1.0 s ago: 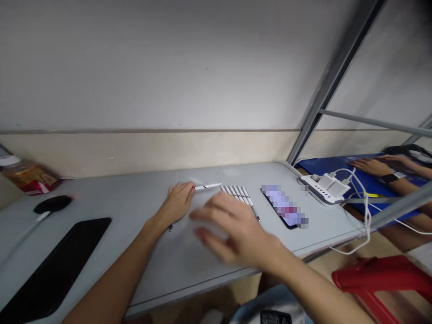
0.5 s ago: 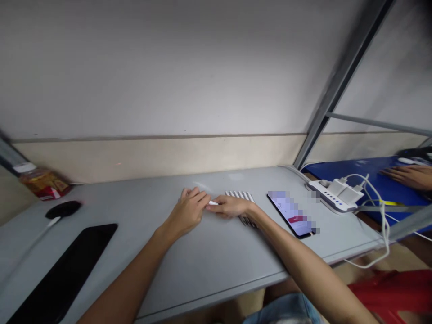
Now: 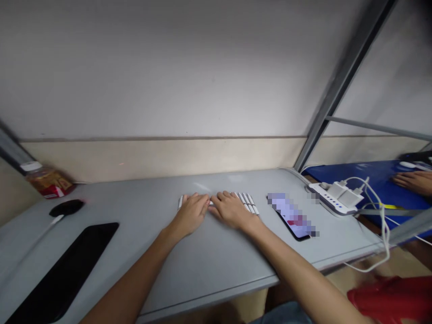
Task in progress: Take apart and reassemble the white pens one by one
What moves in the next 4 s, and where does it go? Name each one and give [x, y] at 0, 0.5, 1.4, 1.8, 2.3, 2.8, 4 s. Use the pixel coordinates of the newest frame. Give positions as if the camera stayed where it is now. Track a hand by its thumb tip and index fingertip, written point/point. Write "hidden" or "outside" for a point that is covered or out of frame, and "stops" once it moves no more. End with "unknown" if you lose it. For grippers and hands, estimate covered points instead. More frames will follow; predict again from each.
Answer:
white pen cap: [215, 203] [215, 201] [217, 201] [228, 189] [227, 186] [218, 199] [217, 199]
left hand: [209, 203]/[209, 208] [210, 204]/[211, 208] [209, 203]/[210, 208] [207, 197]/[214, 193] [207, 196]/[211, 195] [210, 201]/[213, 203] [208, 200]/[208, 203]
right hand: [210, 207]/[213, 203] [214, 204]/[216, 202] [221, 201]/[216, 200] [229, 191]/[226, 188] [229, 188]/[223, 188] [220, 201]/[214, 198] [218, 201]/[216, 200]

